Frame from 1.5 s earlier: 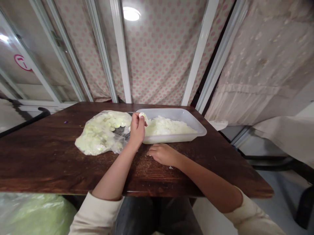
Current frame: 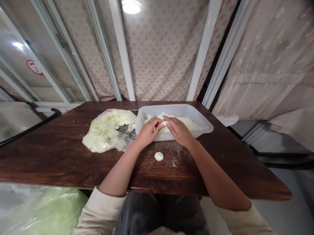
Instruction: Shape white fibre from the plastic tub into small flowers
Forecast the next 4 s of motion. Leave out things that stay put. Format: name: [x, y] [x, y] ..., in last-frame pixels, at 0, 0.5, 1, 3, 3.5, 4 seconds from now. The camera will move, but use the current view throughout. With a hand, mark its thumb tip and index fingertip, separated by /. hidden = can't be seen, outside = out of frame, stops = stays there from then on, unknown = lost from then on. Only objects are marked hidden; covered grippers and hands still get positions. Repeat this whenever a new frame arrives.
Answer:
white fabric flower stack: [163, 123] [163, 125] [163, 125] [160, 129] [161, 129] [159, 126]
right hand: [167, 125]/[163, 120] [166, 126]/[164, 128] [166, 126]/[167, 130] unknown

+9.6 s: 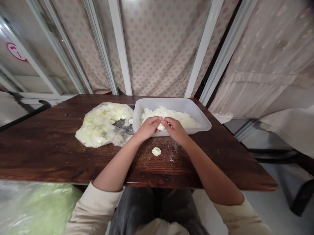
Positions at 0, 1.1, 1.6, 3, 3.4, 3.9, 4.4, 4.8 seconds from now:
right hand: [162, 121]/[165, 128] [167, 117]/[168, 121] [160, 123]/[163, 124] [169, 114]/[176, 123] [178, 110]/[178, 118] [172, 114]/[175, 108] [160, 123]/[162, 124] [170, 115]/[171, 122]

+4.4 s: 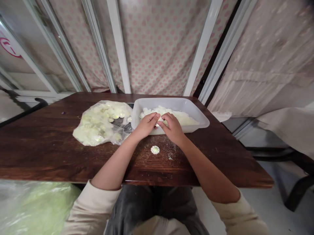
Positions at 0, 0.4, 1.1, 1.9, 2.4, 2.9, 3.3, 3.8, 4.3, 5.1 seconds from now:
right hand: [158, 121]/[161, 123] [169, 113]/[170, 120] [163, 120]/[161, 118] [160, 122]/[159, 121] [163, 121]/[168, 127] [165, 118]/[169, 111] [169, 116]/[170, 117] [168, 116]/[173, 106] [162, 120]/[163, 122] [158, 124]/[161, 123]

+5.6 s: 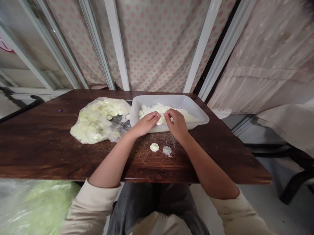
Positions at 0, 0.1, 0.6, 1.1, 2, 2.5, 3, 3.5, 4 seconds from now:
white fabric flower stack: [160, 120] [159, 121] [158, 120] [157, 121] [159, 120] [157, 121] [157, 124] [154, 121] [153, 121]
left hand: [162, 114]/[156, 122] [161, 114]/[156, 121] [161, 113]/[155, 120] [160, 112]/[159, 121] [161, 114]/[156, 121] [161, 112]/[158, 121] [163, 115]/[160, 118] [160, 113]/[158, 115] [160, 111]/[154, 116]
right hand: [165, 114]/[166, 119] [164, 115]/[163, 119] [166, 112]/[167, 112] [158, 118]/[160, 122] [166, 112]/[166, 114] [160, 117]/[161, 122] [164, 113]/[167, 117] [162, 114]/[166, 118] [164, 112]/[165, 115]

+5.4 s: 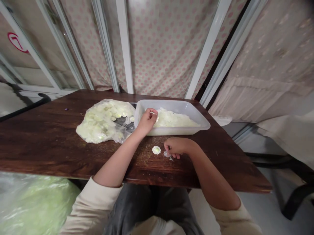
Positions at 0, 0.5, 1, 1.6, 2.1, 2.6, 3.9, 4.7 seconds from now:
white fabric flower stack: [155, 118] [162, 122] [162, 124] [165, 122] stops
left hand: [157, 114]/[157, 114] [169, 125]/[164, 119] [168, 121]/[161, 123] [168, 119]/[165, 125] [164, 115]/[161, 124] [164, 114]/[162, 124] [168, 118]/[163, 122] [167, 122]/[163, 125]
right hand: [169, 154]/[170, 153] [174, 117]/[177, 114] [162, 125]/[167, 128] [168, 120]/[167, 126] [167, 120]/[167, 128] [167, 122]/[165, 118] [169, 121]/[167, 122] [174, 117]/[169, 115]

